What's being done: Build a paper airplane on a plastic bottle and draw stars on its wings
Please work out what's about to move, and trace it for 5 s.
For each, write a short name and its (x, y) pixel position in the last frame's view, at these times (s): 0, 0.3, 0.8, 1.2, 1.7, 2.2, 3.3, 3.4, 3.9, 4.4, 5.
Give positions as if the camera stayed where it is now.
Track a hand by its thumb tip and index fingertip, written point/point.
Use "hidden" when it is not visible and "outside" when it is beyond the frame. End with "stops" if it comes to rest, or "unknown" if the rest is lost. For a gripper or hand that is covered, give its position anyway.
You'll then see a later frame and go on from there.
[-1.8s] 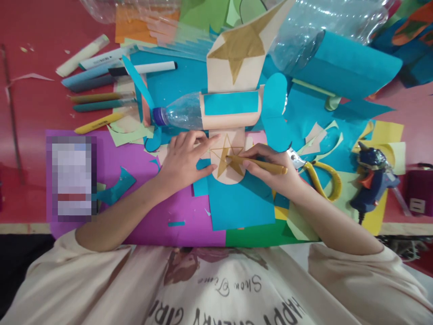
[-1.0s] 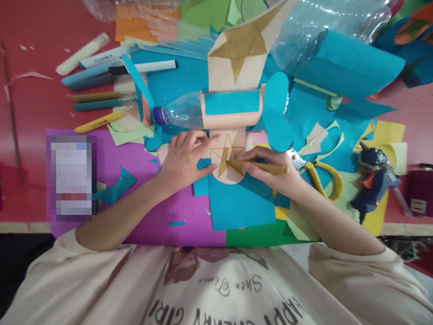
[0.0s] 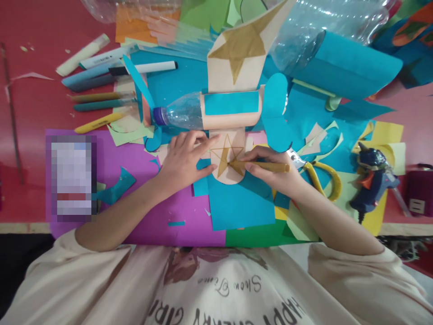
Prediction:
gold marker pen: (261, 165) (259, 165) (260, 162) (260, 161) (260, 161) (261, 158) (264, 156) (263, 156) stops
right hand: (241, 164)/(243, 168) (241, 164)/(242, 166) (242, 161)/(242, 161) (242, 159)/(242, 160) (241, 160)/(240, 159) (244, 156)/(242, 155) (245, 155)/(246, 154) (245, 155)/(245, 154) (244, 160)/(244, 161) stops

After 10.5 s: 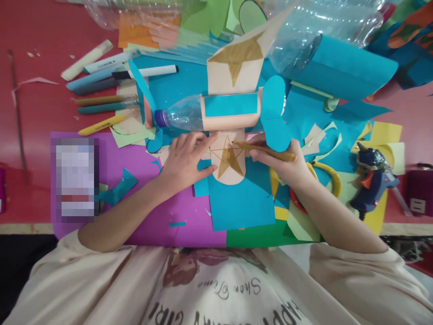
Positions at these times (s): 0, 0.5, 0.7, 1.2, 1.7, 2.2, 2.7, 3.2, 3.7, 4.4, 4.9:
gold marker pen: (265, 151) (259, 146) (258, 149) (256, 150) (256, 153) (258, 147) (257, 153) (259, 149) (259, 153) (259, 153) (260, 149)

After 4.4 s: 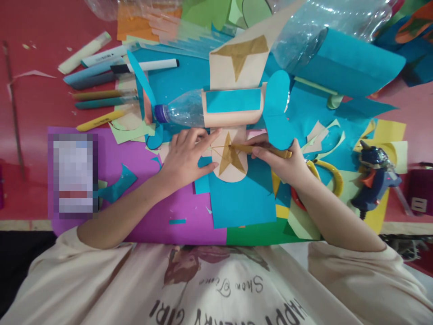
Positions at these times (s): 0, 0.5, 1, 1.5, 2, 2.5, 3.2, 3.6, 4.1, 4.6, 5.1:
gold marker pen: (261, 150) (262, 147) (263, 149) (265, 148) (262, 149) (263, 156) (242, 153) stops
right hand: (248, 149)/(246, 145) (249, 146)/(246, 140) (248, 147)/(248, 144) (249, 147)/(249, 144) (250, 146)/(248, 145) (241, 156)/(237, 154) (224, 154)/(223, 152) (224, 153)/(224, 153) (226, 152)/(228, 153) stops

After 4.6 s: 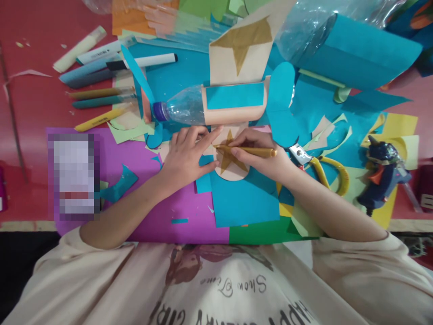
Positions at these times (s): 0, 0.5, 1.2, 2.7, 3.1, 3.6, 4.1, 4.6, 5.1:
gold marker pen: (247, 150) (247, 150) (248, 149) (251, 149) (249, 149) (250, 148) (254, 146) stops
right hand: (227, 150)/(231, 153) (227, 150)/(232, 153) (228, 148)/(233, 152) (230, 148)/(238, 154) (231, 148)/(237, 153) (230, 144)/(239, 151) (231, 144)/(240, 151) (236, 140)/(247, 148) (232, 142)/(245, 150)

